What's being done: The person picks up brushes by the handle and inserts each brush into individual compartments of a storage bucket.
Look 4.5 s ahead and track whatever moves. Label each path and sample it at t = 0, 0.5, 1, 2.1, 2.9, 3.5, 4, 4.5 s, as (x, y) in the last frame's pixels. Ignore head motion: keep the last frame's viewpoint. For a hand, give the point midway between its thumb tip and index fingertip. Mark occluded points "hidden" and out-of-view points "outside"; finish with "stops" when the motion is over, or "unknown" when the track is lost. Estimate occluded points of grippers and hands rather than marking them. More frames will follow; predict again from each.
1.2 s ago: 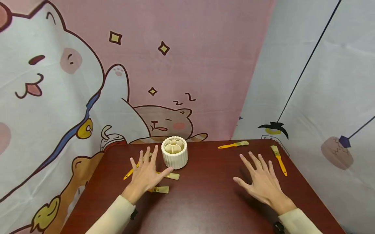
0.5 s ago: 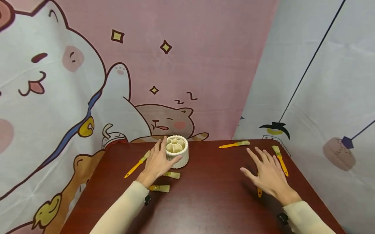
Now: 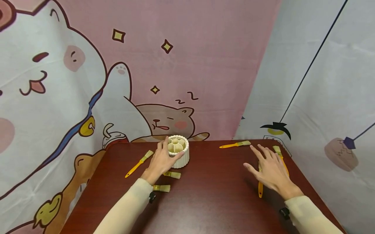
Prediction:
cream ribbed storage bucket: (178, 152) (178, 152) (181, 154) (190, 161) (197, 168) (200, 172) stops
left hand: (179, 144) (179, 145) (182, 147) (192, 154) (199, 162) (201, 166) stops
right hand: (252, 155) (255, 153) (259, 150) (270, 149) (281, 155) (285, 156) stops

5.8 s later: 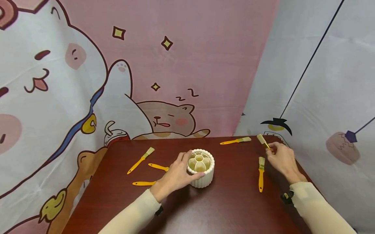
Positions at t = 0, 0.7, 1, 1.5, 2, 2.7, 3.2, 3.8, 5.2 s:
yellow-handled paintbrush: (269, 148) (255, 149) (250, 151) (239, 152) (228, 153) (217, 151) (207, 154) (200, 163) (197, 168)
right hand: (273, 148) (259, 147) (253, 146) (243, 148) (232, 150) (222, 150) (213, 153) (205, 162) (206, 168)

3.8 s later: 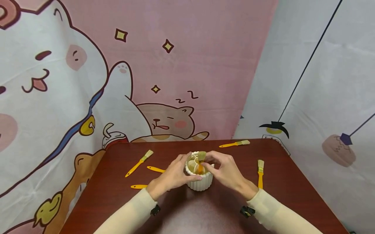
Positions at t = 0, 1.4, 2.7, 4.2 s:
yellow-handled paintbrush: (200, 165) (196, 170) stops
right hand: (206, 163) (207, 170) (245, 159) (266, 171)

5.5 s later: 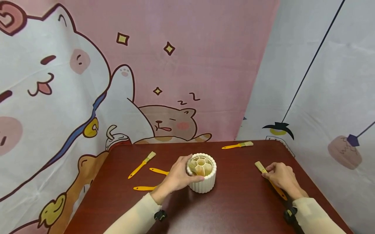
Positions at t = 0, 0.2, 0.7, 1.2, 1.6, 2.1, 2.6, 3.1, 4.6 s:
yellow-handled paintbrush: (271, 180) (270, 180) (267, 176) (259, 169) (248, 163) (234, 159) (216, 157) (208, 156) (204, 169)
right hand: (270, 174) (269, 173) (267, 170) (258, 163) (249, 159) (236, 156) (219, 155) (211, 155) (208, 167)

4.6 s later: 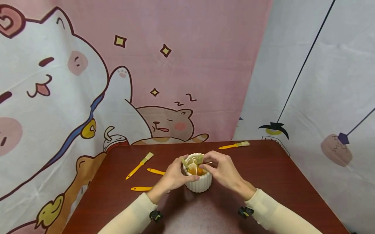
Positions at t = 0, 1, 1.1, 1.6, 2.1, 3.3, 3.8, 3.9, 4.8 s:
yellow-handled paintbrush: (200, 168) (198, 171) (198, 171) (199, 170) (192, 167) stops
right hand: (205, 166) (205, 173) (205, 173) (205, 175) (208, 172) (230, 150) (233, 150) stops

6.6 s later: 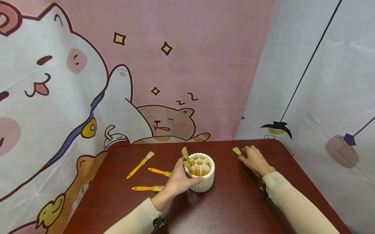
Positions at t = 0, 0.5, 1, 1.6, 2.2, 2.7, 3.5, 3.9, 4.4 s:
yellow-handled paintbrush: (246, 161) (244, 161) (244, 161) (244, 162) (243, 160) (241, 159) (234, 158) (230, 158) (225, 155)
right hand: (246, 155) (244, 159) (244, 159) (244, 159) (243, 158) (241, 158) (234, 157) (230, 156) (225, 154)

